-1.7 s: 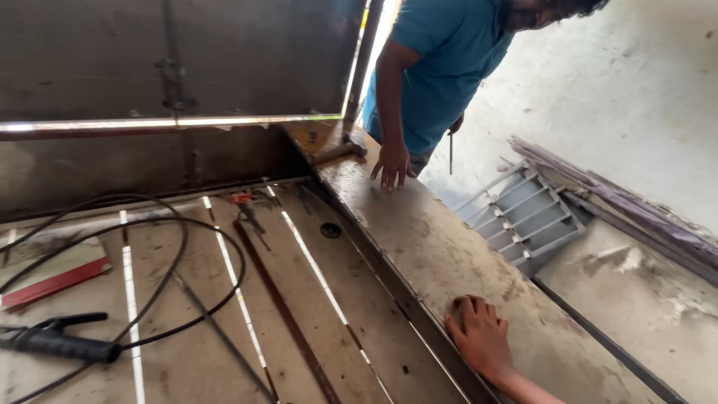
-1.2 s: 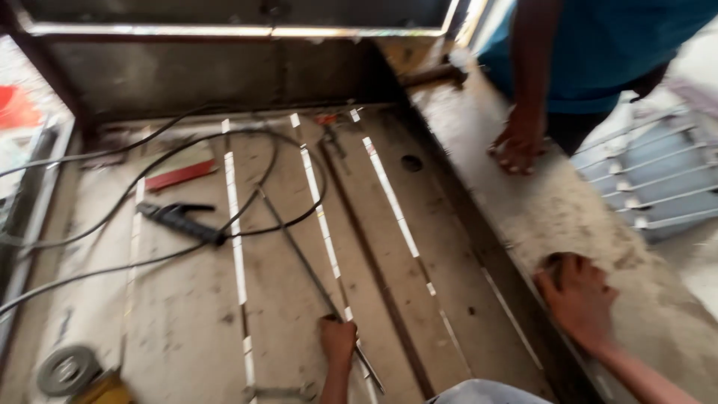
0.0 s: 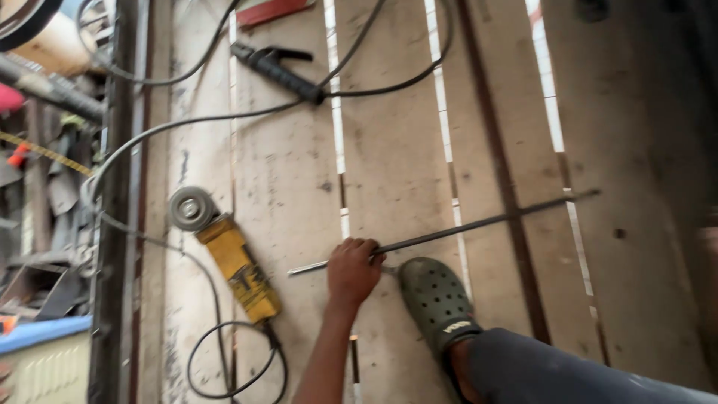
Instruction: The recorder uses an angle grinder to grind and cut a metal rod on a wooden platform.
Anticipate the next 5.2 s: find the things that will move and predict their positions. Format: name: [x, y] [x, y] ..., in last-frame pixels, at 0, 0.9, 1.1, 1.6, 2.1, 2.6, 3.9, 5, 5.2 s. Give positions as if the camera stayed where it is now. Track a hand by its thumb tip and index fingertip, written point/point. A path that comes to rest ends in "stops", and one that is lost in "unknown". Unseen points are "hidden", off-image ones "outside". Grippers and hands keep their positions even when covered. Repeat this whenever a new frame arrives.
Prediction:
long thin metal rod: [443, 233] [362, 270] [364, 297] [367, 322] [409, 318] [410, 327] [410, 327] [420, 347] [423, 352]
yellow angle grinder: [233, 260] [210, 313] [300, 338] outside outside [690, 379] [682, 376] [684, 381] [684, 387]
left hand: [384, 255]/[374, 254] [246, 351]/[225, 330] [323, 360]/[295, 311] [453, 315]/[436, 303] [415, 321]/[415, 306] [400, 383]/[395, 383] [481, 289]/[473, 266] [425, 346]/[432, 331] [443, 347]/[438, 330]

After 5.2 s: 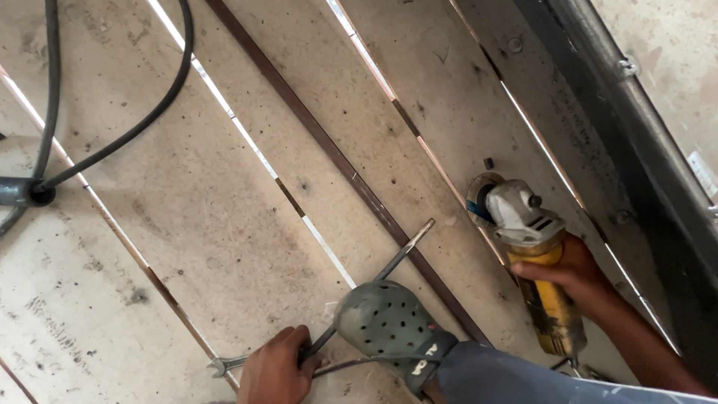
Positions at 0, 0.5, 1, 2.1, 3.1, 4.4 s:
yellow angle grinder: [536, 265] [530, 223] [526, 217] [504, 258] [500, 270] [523, 257]
left hand: [322, 357]/[308, 340] [560, 356]/[498, 247] [538, 310]/[502, 240] [545, 317]/[486, 262] [545, 314]/[516, 261] [422, 297]/[420, 278]
right hand: [515, 270]/[526, 241] [552, 187]/[498, 188] [547, 162]/[496, 183] [476, 258]/[489, 242] [453, 264]/[474, 251] [498, 253]/[505, 247]

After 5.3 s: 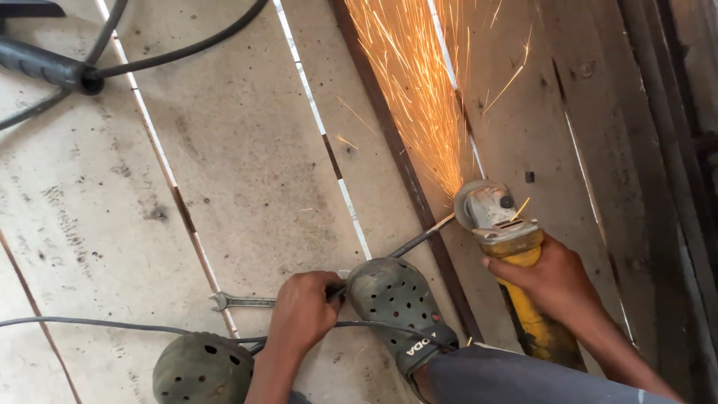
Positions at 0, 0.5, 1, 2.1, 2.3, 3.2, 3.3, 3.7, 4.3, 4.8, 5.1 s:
long thin metal rod: [305, 313] [314, 302] [288, 318] stops
yellow angle grinder: [523, 272] [538, 269] [536, 261] [527, 258] [531, 255] [523, 250] [523, 250] [511, 257] [505, 248] [534, 252] [523, 250]
left hand: [336, 296]/[340, 284] [337, 295]/[340, 284] [435, 264]/[418, 254] [578, 301]/[505, 260] [578, 308]/[516, 264] [546, 312]/[485, 257] [547, 315]/[496, 262] [539, 316]/[513, 271] [517, 290]/[511, 281] [548, 287]/[495, 249] [568, 312]/[489, 246]
right hand: [485, 263]/[508, 250] [509, 255]/[522, 250] [501, 244]/[521, 236] [486, 240]/[505, 232] [495, 238]/[511, 231] [494, 248]/[508, 231] [495, 247]/[507, 232] [479, 252]/[500, 228] [479, 252]/[496, 229] [509, 243]/[518, 237] [495, 240]/[512, 233]

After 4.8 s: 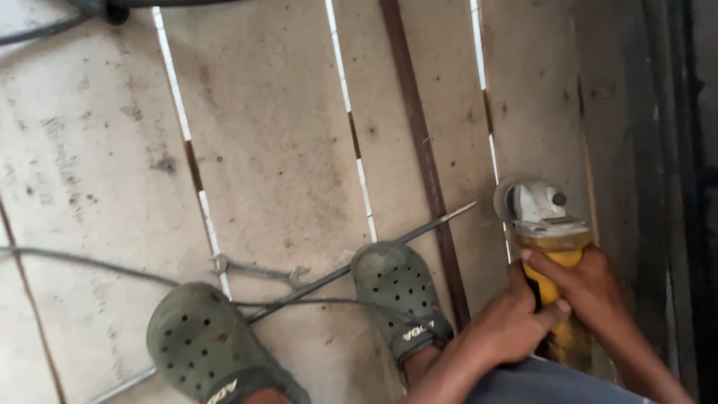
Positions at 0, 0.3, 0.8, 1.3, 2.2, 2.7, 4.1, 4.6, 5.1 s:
yellow angle grinder: [552, 269] [542, 265] [543, 272] [529, 264] [515, 259] [529, 265] [523, 258] stops
left hand: [564, 304]/[511, 261] [581, 331]/[507, 257] [584, 316]/[596, 309] [552, 335]/[518, 295] [521, 307]/[492, 266] [542, 313]/[528, 277] [525, 303]/[510, 283] [525, 304]/[521, 284] [526, 306]/[521, 290]
right hand: [529, 256]/[535, 253] [516, 252]/[530, 248] [497, 242]/[514, 238] [498, 263]/[514, 251] [488, 263]/[510, 240] [500, 254]/[523, 237] [499, 259]/[524, 242] [492, 270]/[522, 233] [494, 266]/[524, 233]

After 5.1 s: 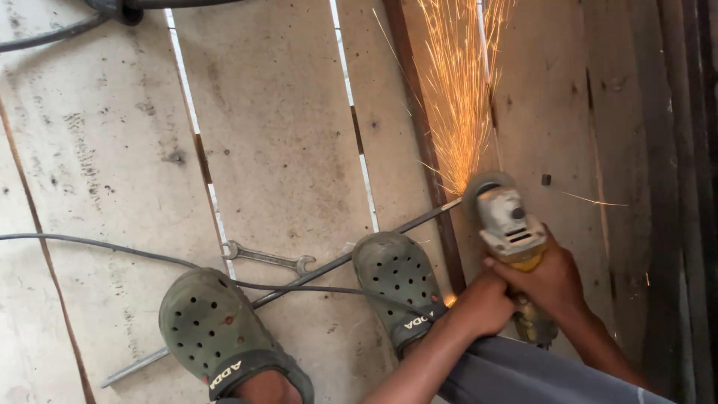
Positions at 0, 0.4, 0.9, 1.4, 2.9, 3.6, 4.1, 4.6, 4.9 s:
long thin metal rod: [288, 287] [288, 287] [288, 287] [288, 287] [288, 287] [320, 279] stops
yellow angle grinder: [519, 255] [520, 262] [532, 268] [548, 262] [528, 258] [515, 279] [533, 273] [528, 269] [524, 269]
left hand: [523, 302]/[518, 287] [534, 305]/[528, 289] [549, 297]/[532, 273] [560, 265]/[549, 265] [518, 288]/[500, 271] [346, 272]/[350, 266] [349, 269]/[355, 260] stops
right hand: [490, 262]/[519, 230] [489, 260]/[513, 231] [485, 258]/[509, 240] [490, 240]/[509, 239] [499, 258]/[522, 243] [488, 272]/[499, 258] [508, 252]/[521, 255] [498, 252]/[515, 249] [499, 252]/[515, 250]

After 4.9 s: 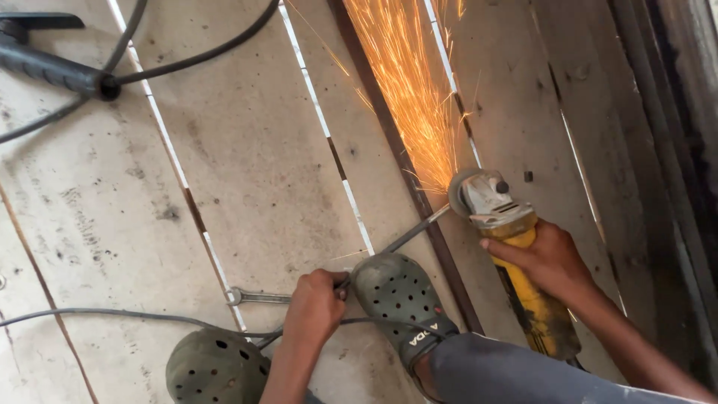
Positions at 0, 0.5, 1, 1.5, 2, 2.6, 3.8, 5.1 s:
yellow angle grinder: [521, 260] [536, 258] [522, 255] [520, 265] [527, 255] [519, 265] [530, 258] [524, 243]
left hand: [342, 290]/[346, 278] [339, 293]/[348, 277] [346, 296]/[348, 290] [346, 298]/[350, 283] [346, 292]/[349, 276] [345, 297]/[351, 297] [342, 293]/[351, 276] [346, 286]/[350, 273]
right hand: [490, 248]/[509, 241] [508, 240]/[522, 239] [483, 248]/[507, 237] [487, 247]/[510, 244] [484, 248]/[506, 233] [486, 254]/[506, 240] [494, 242]/[516, 240] [488, 242]/[510, 232]

